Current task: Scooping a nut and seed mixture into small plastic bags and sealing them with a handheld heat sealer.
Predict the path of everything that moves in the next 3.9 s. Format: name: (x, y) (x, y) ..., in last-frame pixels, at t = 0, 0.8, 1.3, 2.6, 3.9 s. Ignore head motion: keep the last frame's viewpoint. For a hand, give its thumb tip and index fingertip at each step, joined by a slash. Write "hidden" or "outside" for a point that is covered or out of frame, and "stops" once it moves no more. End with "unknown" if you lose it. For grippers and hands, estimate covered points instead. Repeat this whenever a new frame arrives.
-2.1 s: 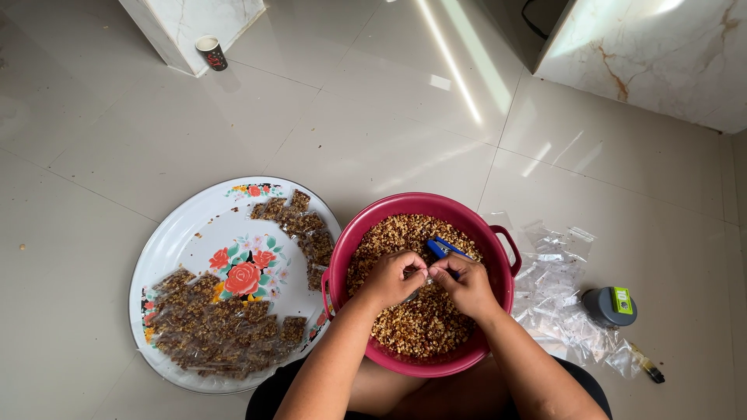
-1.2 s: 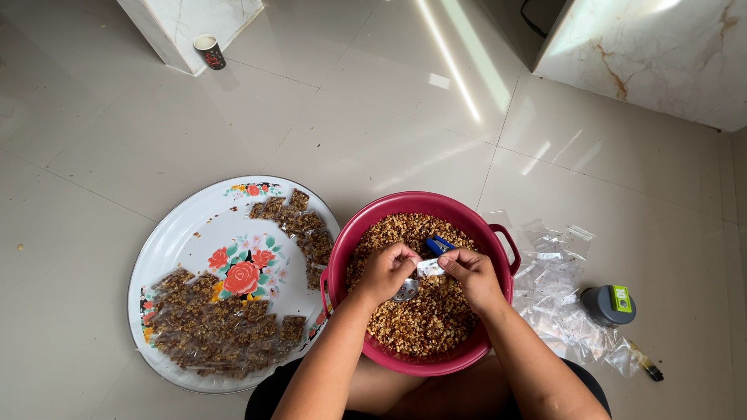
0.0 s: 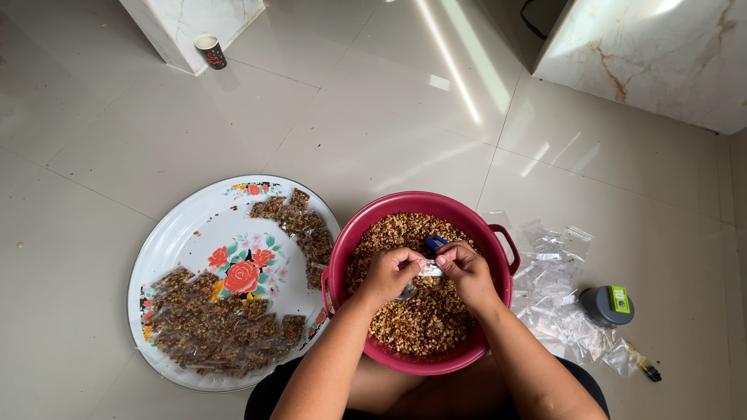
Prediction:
left hand: (420, 266)/(421, 271) (421, 268)/(420, 269) (421, 265)/(423, 263) (421, 274)/(420, 265) (436, 275)/(432, 260)
right hand: (438, 258)/(440, 267) (431, 266)/(435, 270) (443, 258)/(453, 271) (451, 249)/(449, 247) (435, 258)/(441, 250)

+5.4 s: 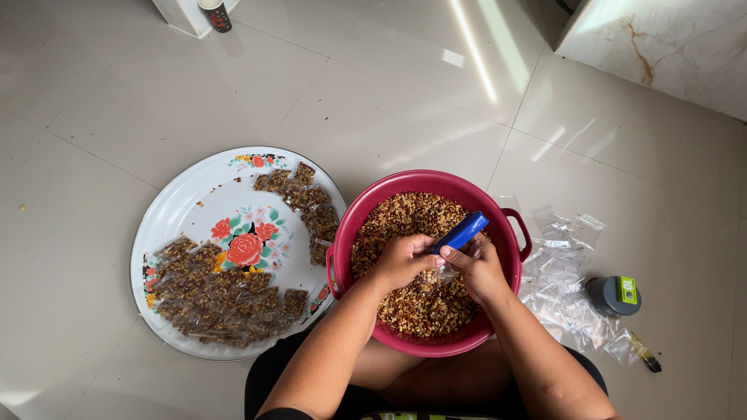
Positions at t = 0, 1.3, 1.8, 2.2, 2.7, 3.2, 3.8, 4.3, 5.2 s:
small clear plastic bag of nut mix: (441, 268) (443, 276) (434, 250) (432, 250) (428, 252) stops
blue handheld heat sealer: (460, 233) (464, 234) (482, 222) (466, 231) (464, 231) stops
right hand: (440, 249)/(453, 241) (448, 244)/(459, 238) (480, 224)/(476, 227) (455, 237)/(457, 234) (452, 242)/(457, 234) (446, 248)/(453, 238) stops

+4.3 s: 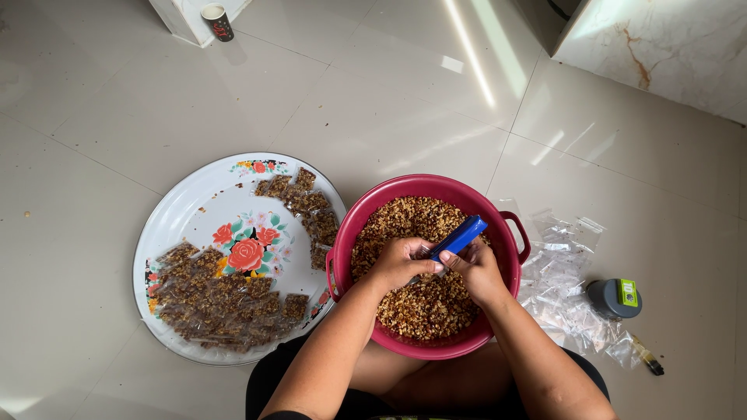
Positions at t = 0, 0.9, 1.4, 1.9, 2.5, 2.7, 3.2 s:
right hand: (443, 254)/(452, 244) (443, 254)/(452, 245) (443, 253)/(452, 244) (443, 254)/(452, 244) (444, 252)/(453, 243) (451, 244)/(456, 240) (462, 234)/(459, 233)

